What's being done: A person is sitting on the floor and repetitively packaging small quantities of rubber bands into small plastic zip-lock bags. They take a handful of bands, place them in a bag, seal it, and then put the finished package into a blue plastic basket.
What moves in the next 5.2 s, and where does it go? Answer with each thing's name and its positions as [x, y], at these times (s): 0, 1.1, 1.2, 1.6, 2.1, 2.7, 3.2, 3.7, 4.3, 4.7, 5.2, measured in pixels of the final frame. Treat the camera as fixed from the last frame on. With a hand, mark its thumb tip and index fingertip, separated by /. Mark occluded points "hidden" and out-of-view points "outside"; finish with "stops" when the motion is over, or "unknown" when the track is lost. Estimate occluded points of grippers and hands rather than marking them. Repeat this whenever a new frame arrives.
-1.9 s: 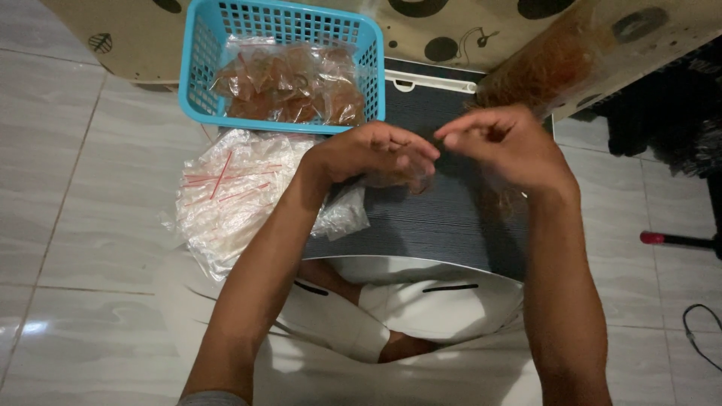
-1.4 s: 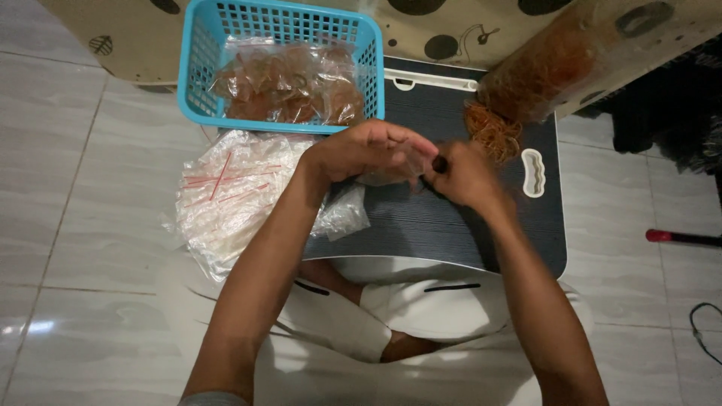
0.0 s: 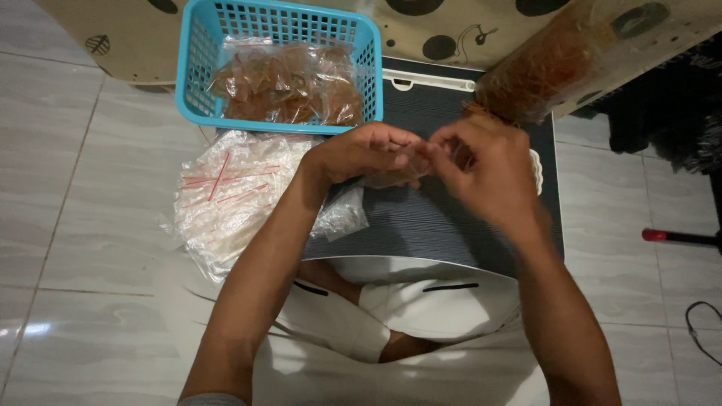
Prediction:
brown rubber band: hidden hidden hidden [440, 179] [455, 162] [441, 144] [433, 160] hidden hidden hidden hidden
brown rubber band: hidden hidden hidden hidden hidden hidden hidden hidden [436, 175] [452, 153] [443, 148]
left hand: [410, 161]/[437, 152] [415, 162]/[429, 166] [410, 159]/[424, 166] [413, 156]/[435, 157] [413, 169]/[438, 161] [412, 168]/[440, 149] [411, 173]/[435, 150] [414, 172]/[438, 152] [413, 166]/[439, 147] [412, 167]/[439, 148] [413, 171]/[436, 155]
right hand: [432, 149]/[431, 144] [422, 161]/[410, 167] [441, 136]/[429, 140] [442, 182]/[438, 171] [470, 156]/[467, 152] [456, 148]/[455, 142] [441, 162]/[437, 157] [458, 140]/[451, 133] [429, 170]/[430, 168] [462, 157]/[460, 152] [452, 146]/[454, 143]

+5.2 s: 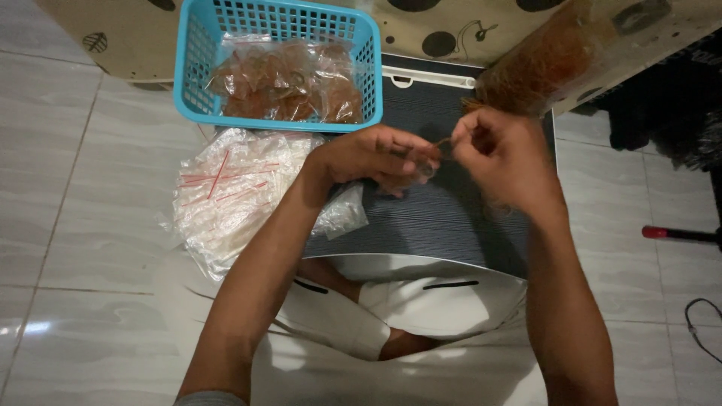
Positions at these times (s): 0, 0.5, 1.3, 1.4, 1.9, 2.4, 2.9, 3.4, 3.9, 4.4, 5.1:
small zip bag of rubber bands: [408, 173] [406, 174] [405, 180] [404, 181] [398, 174] [419, 159] [416, 169] [417, 168] [420, 167] [413, 173] [401, 193]
brown rubber band: [443, 144] [434, 156] hidden hidden hidden hidden hidden hidden hidden hidden hidden
left hand: [413, 168]/[435, 152] [413, 171]/[434, 158] [414, 170]/[436, 157] [415, 170]/[438, 158] [420, 160]/[437, 145] [432, 159]/[430, 146] [430, 152]/[431, 147] [434, 154]/[433, 157] [434, 152]/[421, 158] [424, 158]/[411, 161] [399, 172]/[405, 168]
right hand: [452, 143]/[453, 140] [441, 153]/[440, 151] [427, 193]/[408, 183] [423, 196]/[404, 187] [428, 179]/[420, 164] [446, 161]/[443, 142] [437, 159]/[437, 155] [430, 157]/[431, 153] [428, 155]/[432, 148] [430, 160]/[431, 159] [417, 182]/[418, 174]

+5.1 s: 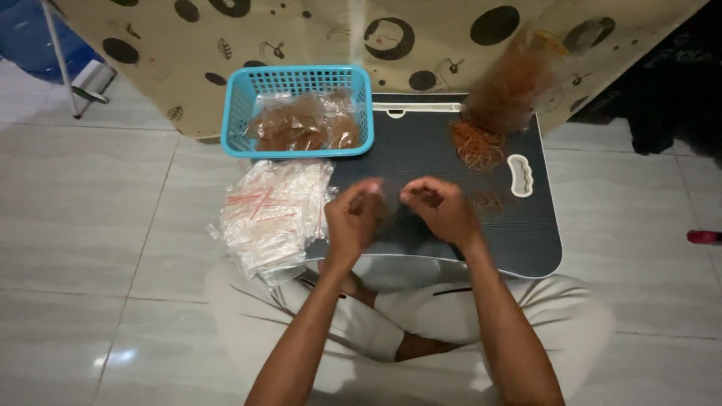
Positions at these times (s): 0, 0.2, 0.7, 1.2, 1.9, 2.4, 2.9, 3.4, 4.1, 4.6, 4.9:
small zip bag of rubber bands: [378, 206] [323, 167] [291, 130] [291, 123] stops
empty clear zip bag: [338, 229] [338, 229] [338, 229] [338, 229] [356, 198] [376, 195] [375, 189] [381, 198] [383, 203] [393, 224] hidden
empty clear zip bag: hidden hidden hidden hidden [346, 195] [336, 181] [324, 174] stops
left hand: [376, 188]/[383, 185] [312, 145]/[319, 147] [309, 147]/[304, 133] [308, 119]/[305, 123] [340, 218]/[334, 199] [354, 204]/[344, 181] [384, 194]/[363, 162] [393, 211]/[377, 152] [397, 215]/[405, 195] [393, 220]/[396, 198] [399, 223]/[396, 203]
right hand: [402, 197]/[404, 191] [408, 193]/[408, 188] [414, 192]/[412, 189] [362, 229]/[370, 209] [375, 204]/[375, 204] [394, 214]/[399, 209] [403, 227]/[402, 180] [402, 212]/[397, 191] [399, 210]/[392, 205] [400, 239]/[385, 231] [386, 247]/[388, 234]

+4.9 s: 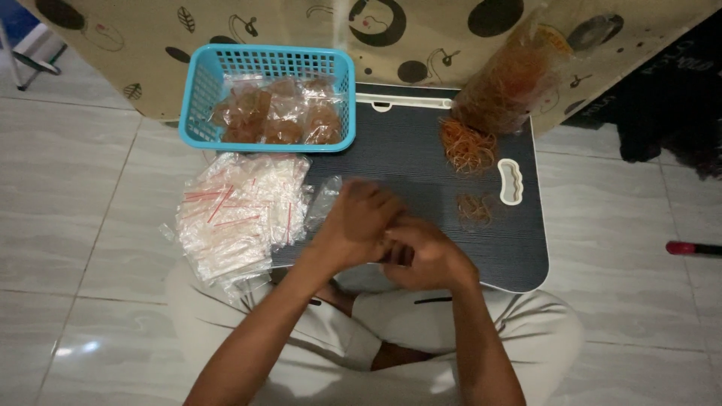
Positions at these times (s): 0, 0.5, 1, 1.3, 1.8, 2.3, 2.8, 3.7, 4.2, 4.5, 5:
empty clear zip bag: hidden hidden hidden [376, 240] [351, 210] [350, 214] stops
brown rubber band: hidden hidden hidden hidden [488, 217] [436, 199] [398, 205] [392, 198] stops
brown rubber band: hidden hidden hidden hidden hidden hidden hidden [476, 207] [504, 193] [443, 203] [404, 202]
left hand: [396, 237]/[394, 215] [379, 248]/[375, 243] [375, 258]/[372, 247] [371, 243]/[364, 239] [378, 235]/[353, 199] [378, 228]/[354, 200] [376, 230]/[353, 199] [381, 233]/[355, 199] stops
right hand: [382, 263]/[386, 250] [362, 277]/[368, 266] [358, 269]/[368, 267] [397, 256]/[385, 236] [496, 229]/[493, 220] [440, 200]/[440, 198] [401, 215]/[401, 208] [491, 204]/[489, 203] [514, 182]/[518, 181] [455, 192]/[458, 191] [406, 198]/[412, 197]

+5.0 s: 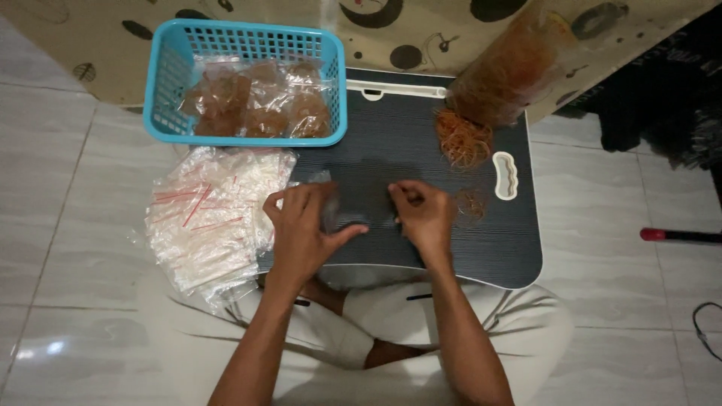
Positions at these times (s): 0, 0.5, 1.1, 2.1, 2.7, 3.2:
brown rubber band: hidden hidden [441, 190] [384, 195] stops
brown rubber band: hidden hidden hidden [478, 192] [472, 206] [497, 181]
left hand: [365, 230]/[334, 191] [368, 232]/[336, 193] [370, 235]/[338, 198] [361, 226]/[329, 180] [360, 230]/[327, 178] [353, 255]/[325, 177]
right hand: [392, 188]/[397, 187] [486, 192]/[482, 173] [441, 185]/[444, 179] [493, 186]/[486, 181] [486, 205]/[482, 201] [517, 182]/[515, 180]

